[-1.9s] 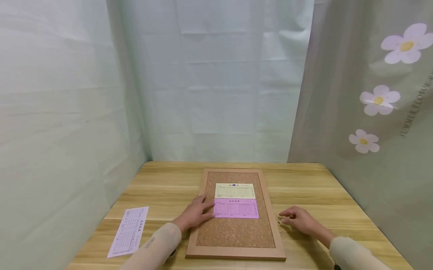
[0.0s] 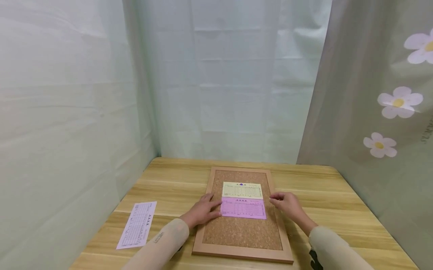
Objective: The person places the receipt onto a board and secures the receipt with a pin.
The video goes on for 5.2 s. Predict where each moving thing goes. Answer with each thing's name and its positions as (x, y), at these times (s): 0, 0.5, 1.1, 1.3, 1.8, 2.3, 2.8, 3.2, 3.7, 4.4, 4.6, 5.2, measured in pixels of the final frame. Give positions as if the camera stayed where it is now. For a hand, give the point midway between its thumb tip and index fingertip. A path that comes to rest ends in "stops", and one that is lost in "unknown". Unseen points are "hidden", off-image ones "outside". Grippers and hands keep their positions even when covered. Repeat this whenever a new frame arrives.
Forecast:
pale blue push pin: (270, 198) (255, 193) (243, 197) (242, 197) (241, 199) stops
left hand: (214, 209) (214, 209) (214, 209) (214, 209) (214, 209) (215, 209) (215, 210) (215, 210) (215, 210) (215, 209) (213, 210) (186, 201)
right hand: (263, 200) (248, 196) (237, 199) (235, 200) (235, 201) (234, 202) (234, 202) (236, 201) (235, 202) (240, 203) (244, 205) (265, 201)

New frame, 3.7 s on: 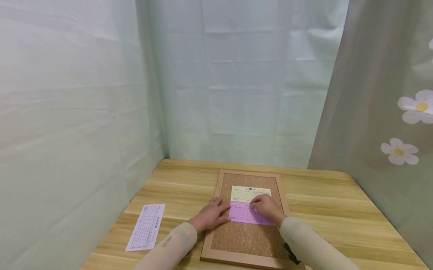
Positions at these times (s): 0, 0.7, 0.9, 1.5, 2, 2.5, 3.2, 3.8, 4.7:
white paper receipt: (145, 227) (145, 227) (145, 227) (145, 227) (145, 227) (145, 227) (146, 231) (152, 229) (163, 216)
left hand: (223, 214) (223, 213) (221, 215) (194, 204) (161, 197) (146, 202) (141, 207) (141, 211) (149, 204)
right hand: (244, 207) (248, 208) (253, 210) (275, 207) (282, 215) stops

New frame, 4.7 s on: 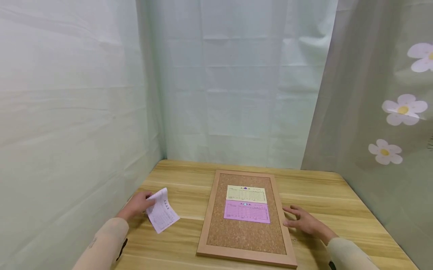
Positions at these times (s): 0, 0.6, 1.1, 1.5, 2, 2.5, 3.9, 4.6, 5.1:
white paper receipt: (161, 211) (168, 200) (167, 215) (162, 221) (185, 193) (219, 202) (245, 233) stops
left hand: (147, 203) (151, 191) (143, 204) (139, 208) (157, 189) (189, 201) (212, 222) (216, 234) (218, 233)
right hand: (276, 215) (276, 216) (275, 215) (276, 215) (276, 215) (276, 213) (258, 234) stops

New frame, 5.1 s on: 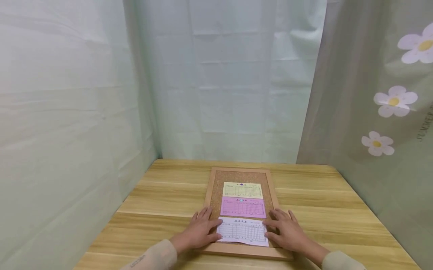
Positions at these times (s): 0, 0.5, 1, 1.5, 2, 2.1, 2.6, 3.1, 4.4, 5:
small push pin: hidden (287, 225) (289, 232) (290, 225) (283, 218) (281, 218) (268, 212) (256, 213) (238, 220) (239, 220)
right hand: (257, 229) (280, 219) (282, 235) (283, 227) (276, 221) (275, 220) (261, 214) (249, 216) (231, 222) (231, 221)

